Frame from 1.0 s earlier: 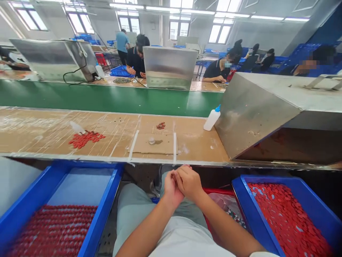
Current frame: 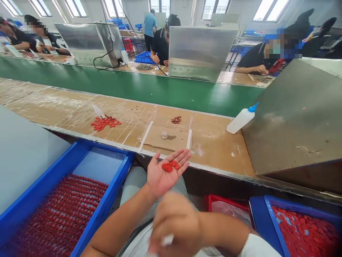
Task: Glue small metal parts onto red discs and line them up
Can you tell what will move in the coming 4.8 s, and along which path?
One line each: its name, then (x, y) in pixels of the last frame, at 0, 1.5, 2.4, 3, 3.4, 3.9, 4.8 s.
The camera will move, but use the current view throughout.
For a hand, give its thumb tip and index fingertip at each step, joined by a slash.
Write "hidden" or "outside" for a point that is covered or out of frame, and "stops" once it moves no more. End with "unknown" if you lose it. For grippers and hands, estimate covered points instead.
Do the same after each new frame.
handful of red discs: (170, 166) (100, 158) (138, 147) (141, 151) (143, 152) (147, 140) (147, 151)
red disc: hidden hidden hidden (146, 142) (146, 142) (148, 129) (147, 139)
left hand: (163, 152)/(183, 150) (88, 153)/(104, 143) (140, 139)/(144, 134) (144, 141)/(146, 138) (144, 145)/(145, 139) (146, 133)/(146, 126) (145, 141)/(146, 136)

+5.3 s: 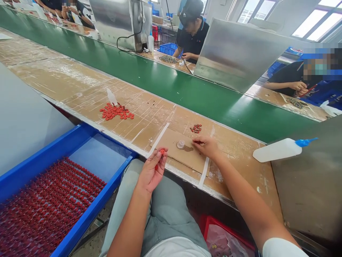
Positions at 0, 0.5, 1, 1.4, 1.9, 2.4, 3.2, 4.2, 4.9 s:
red disc: (162, 151) (166, 152) (167, 152) (166, 152) (167, 152) (172, 154) stops
small metal part: (196, 141) (189, 136) (184, 140) (182, 141) (185, 140) (178, 150) (177, 153) stops
left hand: (160, 155)/(160, 148) (164, 154)/(164, 149) (165, 155)/(165, 150) (165, 155)/(165, 150) (165, 155)/(166, 150) (170, 156)/(171, 152) (172, 156)/(172, 152) (172, 157)/(172, 153) (171, 157)/(170, 156)
right hand: (194, 143)/(192, 141) (191, 137)/(192, 135) (184, 142)/(184, 140) (184, 143)/(183, 140) (187, 141)/(188, 137) (180, 153)/(181, 148) (177, 157)/(178, 152) stops

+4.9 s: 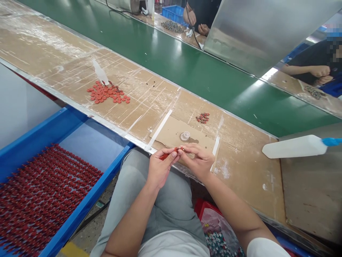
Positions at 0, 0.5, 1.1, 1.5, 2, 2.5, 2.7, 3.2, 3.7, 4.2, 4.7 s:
handful of red discs: (164, 156) (165, 157) (166, 157) (166, 158) (167, 157) (168, 160) (168, 161) (170, 164) (173, 163) (175, 164) (177, 167)
red disc: (176, 150) (179, 150) (179, 150) (180, 150) (181, 151) (184, 155) (185, 154) (195, 146) (210, 145) (222, 145) (233, 145)
small metal part: (180, 148) (183, 149) (183, 149) (184, 148) (186, 148) (188, 152) (189, 152) (198, 143) (213, 143) (226, 143) (237, 143)
left hand: (176, 153)/(174, 151) (177, 154)/(176, 151) (178, 154)/(176, 150) (178, 154)/(176, 150) (178, 153)/(177, 150) (182, 159)/(179, 155) (182, 159)/(179, 155) (168, 149)/(177, 148) (164, 147)/(183, 144) (166, 148)/(186, 145) (167, 151)/(188, 146)
right hand: (180, 153)/(182, 149) (181, 152)/(184, 150) (182, 154)/(186, 147) (183, 152)/(186, 147) (183, 153)/(188, 146) (184, 158)/(187, 147) (184, 157)/(187, 147) (195, 148)/(198, 138) (232, 144)/(236, 141) (233, 144)/(238, 141) (180, 180)/(181, 170)

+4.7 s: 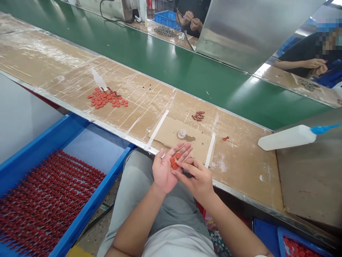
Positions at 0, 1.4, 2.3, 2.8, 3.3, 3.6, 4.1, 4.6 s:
red disc: hidden (187, 155) (175, 148) stops
small metal part: hidden hidden hidden (190, 122) (192, 130) (194, 129) (195, 125) (185, 130)
left hand: (164, 147)/(183, 142) (185, 157)/(188, 152) (174, 151)/(173, 145) stops
right hand: (178, 174)/(177, 164) (192, 161)/(188, 157) (192, 118)/(192, 119) (192, 124)/(190, 123) (194, 133)/(192, 134) (194, 131)/(190, 130) (194, 128)/(195, 124) (186, 132)/(184, 130)

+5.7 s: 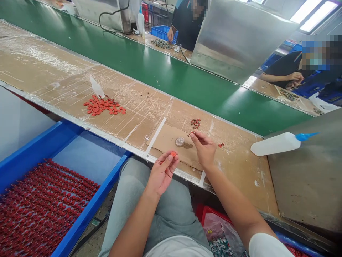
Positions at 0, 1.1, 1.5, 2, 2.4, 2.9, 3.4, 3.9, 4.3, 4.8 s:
red disc: (174, 153) (173, 156) (174, 157) (173, 157) (174, 157) (174, 156) (176, 158) (178, 159) stops
small metal part: (190, 134) (179, 155) (179, 155) (177, 156) (179, 156) (179, 154) (181, 157) (183, 157) (185, 158) (186, 156)
left hand: (171, 157)/(172, 151) (173, 158)/(173, 152) (173, 158)/(173, 153) (173, 160)/(173, 154) (174, 160)/(173, 154) (175, 159)/(174, 155) (177, 162)/(176, 158) (177, 162)/(175, 159) (179, 163)/(176, 160) (176, 161)/(176, 160)
right hand: (193, 136)/(194, 131) (181, 158)/(182, 153) (180, 160)/(181, 154) (179, 162)/(180, 156) (180, 161)/(181, 155) (178, 157)/(180, 154) (179, 158)/(182, 156) (181, 161)/(183, 156) (182, 160)/(184, 155) (183, 159)/(185, 153)

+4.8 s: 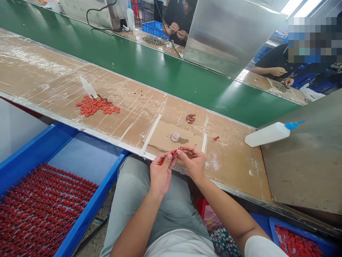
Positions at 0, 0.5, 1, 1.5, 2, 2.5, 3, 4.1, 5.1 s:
red disc: (174, 153) (175, 154) (197, 149) (203, 147) (209, 146) (215, 144) (215, 144) hidden hidden
small metal part: (179, 149) (180, 151) (202, 147) (207, 145) (212, 143) (218, 142) (218, 142) (218, 142) hidden
red disc: hidden hidden hidden hidden hidden hidden (175, 164) (163, 150) (159, 150)
left hand: (171, 155)/(171, 154) (173, 157)/(172, 155) (162, 150)/(175, 151) (164, 151)/(178, 151) (164, 152)/(178, 151) (164, 153)/(177, 152) (166, 155)/(171, 154) (161, 151)/(163, 148) (158, 151)/(158, 147)
right hand: (178, 153)/(180, 148) (178, 155)/(180, 149) (200, 150)/(202, 146) (220, 143)/(223, 140) (220, 142)/(226, 139) (173, 175)/(172, 168) (177, 166)/(176, 162) (189, 121)/(190, 120) (183, 121)/(184, 119)

